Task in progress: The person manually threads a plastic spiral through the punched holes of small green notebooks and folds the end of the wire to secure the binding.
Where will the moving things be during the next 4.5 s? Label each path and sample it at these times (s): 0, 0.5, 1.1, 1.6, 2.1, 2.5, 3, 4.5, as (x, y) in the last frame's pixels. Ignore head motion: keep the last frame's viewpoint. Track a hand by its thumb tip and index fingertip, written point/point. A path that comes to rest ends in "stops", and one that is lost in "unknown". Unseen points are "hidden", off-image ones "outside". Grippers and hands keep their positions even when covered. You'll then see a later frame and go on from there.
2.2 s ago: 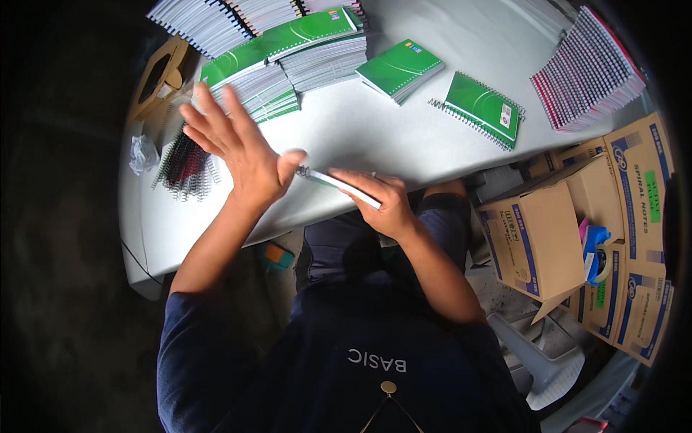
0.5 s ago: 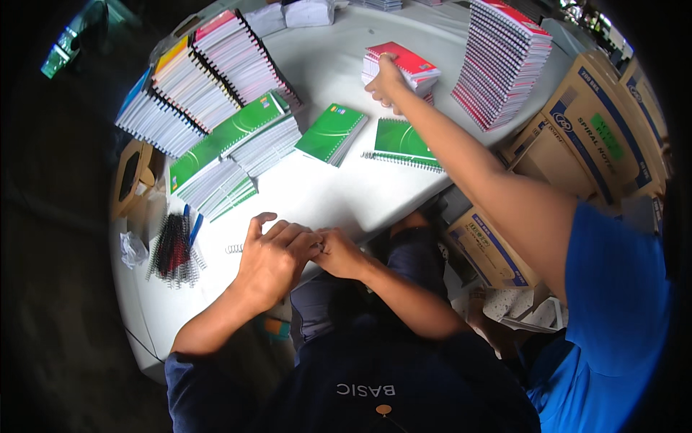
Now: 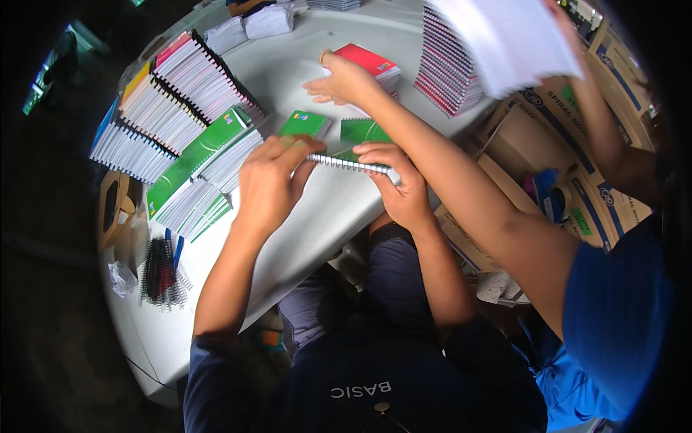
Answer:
small green notebook: (351, 165) (377, 137) stops
small green notebook: (303, 126) (303, 126) (274, 233) (278, 228) (281, 223) (282, 222) (281, 231) (287, 267)
black spiral coil: (344, 163) (378, 119) hidden hidden hidden hidden hidden hidden
black spiral coil: hidden hidden hidden hidden (201, 239) (202, 248) (204, 254) (233, 260)
left hand: (307, 168)/(311, 152) (336, 158)/(319, 127) (240, 244)/(229, 223) (160, 253)/(154, 259) (208, 243)/(202, 236) (233, 235)/(233, 240) (231, 239)/(223, 229) (299, 307)/(251, 259)
right hand: (368, 168)/(364, 157) (418, 162)/(414, 128) (285, 236)/(278, 225) (284, 231)/(270, 218) (287, 228)/(276, 215) (288, 226)/(275, 213) (287, 234)/(273, 222) (291, 271)/(265, 261)

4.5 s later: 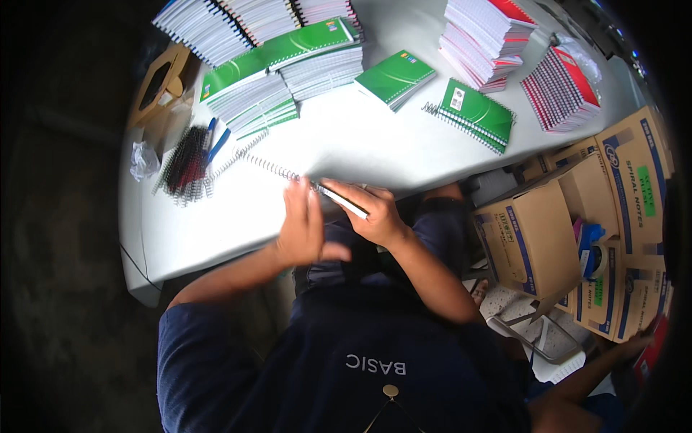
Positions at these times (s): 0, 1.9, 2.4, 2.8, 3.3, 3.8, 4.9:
small green notebook: (341, 200) (353, 185) (495, 67) (478, 111) (480, 116) (462, 113) (462, 113)
small green notebook: (395, 78) (395, 78) (395, 78) (395, 78) (395, 78) (396, 77) (341, 160)
black spiral coil: (283, 172) hidden (491, 67) (483, 96) (485, 100) (467, 96) hidden
black spiral coil: (236, 158) (236, 158) (236, 158) (236, 158) (236, 158) (236, 158) (255, 151)
left hand: (335, 246)/(304, 177) (362, 185)/(367, 168) (461, 85)/(460, 66) (454, 86)/(440, 78) (456, 98)/(450, 93) (372, 102)/(387, 80) (265, 144)/(266, 147)
right hand: (343, 205)/(323, 185) (342, 182)/(338, 171) (530, 145)/(535, 131) (498, 123)/(508, 120) (504, 128)/(509, 125) (478, 130)/(501, 127) (350, 167)/(341, 150)

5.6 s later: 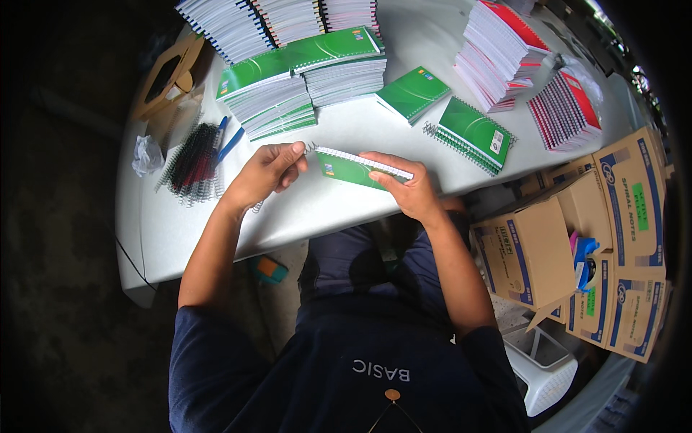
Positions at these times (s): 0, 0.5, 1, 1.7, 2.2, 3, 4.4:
small green notebook: (362, 170) (363, 173) (357, 190) (344, 211) (348, 213) (353, 187) (475, 129)
black spiral coil: (281, 173) (285, 153) (278, 169) (312, 199) (293, 183) (328, 178) (479, 148)
left hand: (297, 145)/(299, 174) (307, 161)/(303, 147) (342, 225)/(309, 166) (345, 228)/(299, 158) (367, 247)/(337, 184) (366, 198)/(368, 180) (445, 147)/(446, 109)
right hand: (373, 176)/(361, 157) (375, 178)/(364, 161) (363, 194)/(358, 176) (351, 210)/(337, 192) (344, 215)/(337, 189) (349, 192)/(345, 181) (479, 163)/(502, 147)

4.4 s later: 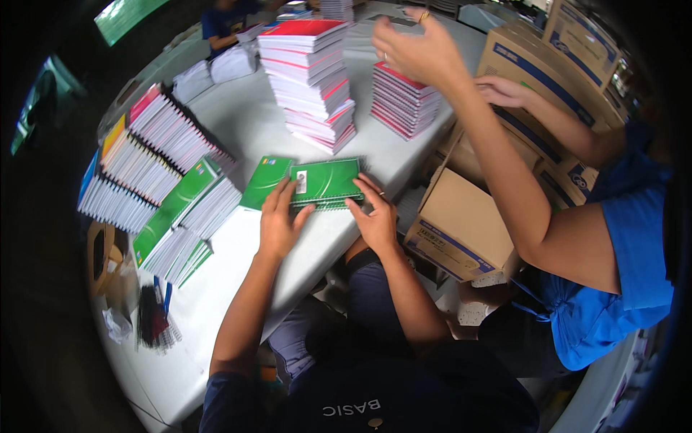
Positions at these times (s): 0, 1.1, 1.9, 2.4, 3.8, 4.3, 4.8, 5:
small green notebook: (266, 182) (266, 182) (266, 184) (237, 236) (256, 275) (255, 273) (259, 263) (259, 264)
black spiral coil: hidden hidden hidden hidden hidden hidden (171, 290) (210, 286)
left hand: (312, 211)/(295, 181) (319, 216)/(330, 155) (259, 216)/(266, 191) (244, 264)/(234, 245) (157, 302)/(147, 305) (150, 296)/(146, 303) (171, 282)/(181, 290) (210, 283)/(219, 292)
right hand: (346, 204)/(357, 176) (364, 205)/(347, 161) (367, 200)/(357, 156) (301, 253)/(295, 201) (266, 276)/(250, 268) (264, 275)/(250, 266) (267, 265)/(255, 256) (267, 265)/(256, 255)

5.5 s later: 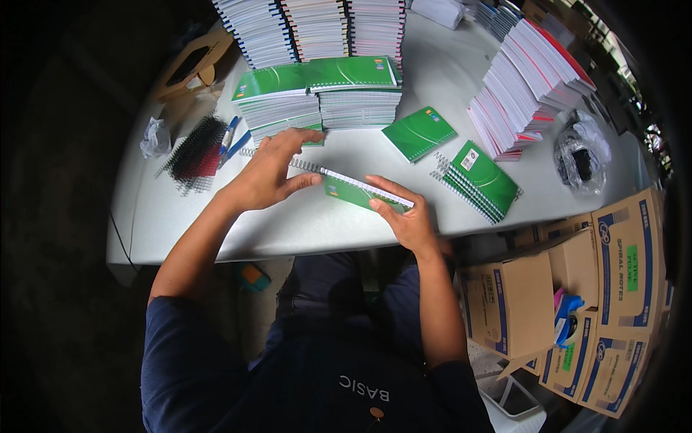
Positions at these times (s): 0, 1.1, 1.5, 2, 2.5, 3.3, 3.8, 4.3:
small green notebook: (365, 193) (362, 199) (362, 201) (354, 225) (353, 235) (337, 204) (346, 214) (430, 157)
black spiral coil: (283, 160) (318, 177) (320, 178) (300, 179) (299, 186) (319, 187) (357, 211) (444, 142)
left hand: (317, 176)/(315, 160) (325, 192)/(326, 170) (337, 202)/(335, 142) (351, 280)/(337, 210) (355, 280)/(338, 202) (349, 224)/(364, 207) (361, 213)/(368, 207) (427, 155)/(409, 110)
right hand: (374, 200)/(368, 184) (369, 204)/(364, 186) (367, 207)/(363, 188) (356, 226)/(354, 206) (352, 233)/(345, 212) (342, 214)/(342, 206) (338, 209)/(339, 206) (436, 180)/(443, 162)

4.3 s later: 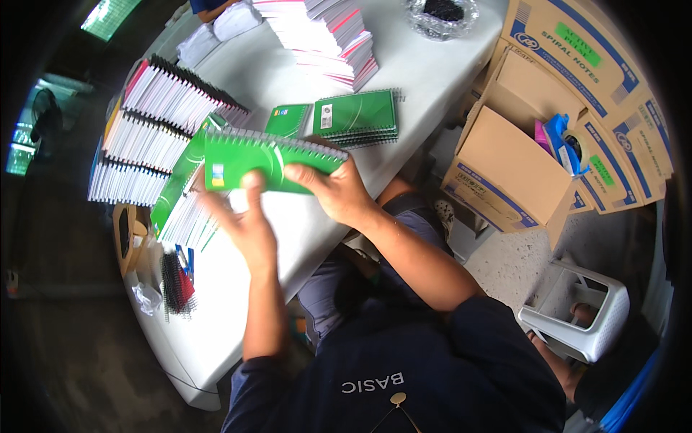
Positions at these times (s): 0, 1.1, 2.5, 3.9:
small green notebook: (272, 162) (352, 109) (347, 118) (347, 118)
small green notebook: (287, 122) (287, 122) (265, 219) (257, 218)
thin stack of unbound green notebooks: hidden hidden (270, 225) (239, 216)
black spiral coil: (276, 139) (352, 92) (346, 98) (346, 98)
left hand: (259, 170)/(221, 157) (343, 135)/(306, 116) (262, 207)/(276, 181) (259, 252)/(251, 235)
right hand: (285, 177)/(285, 155) (386, 102)/(393, 98) (362, 159)/(401, 100) (259, 253)/(263, 215)

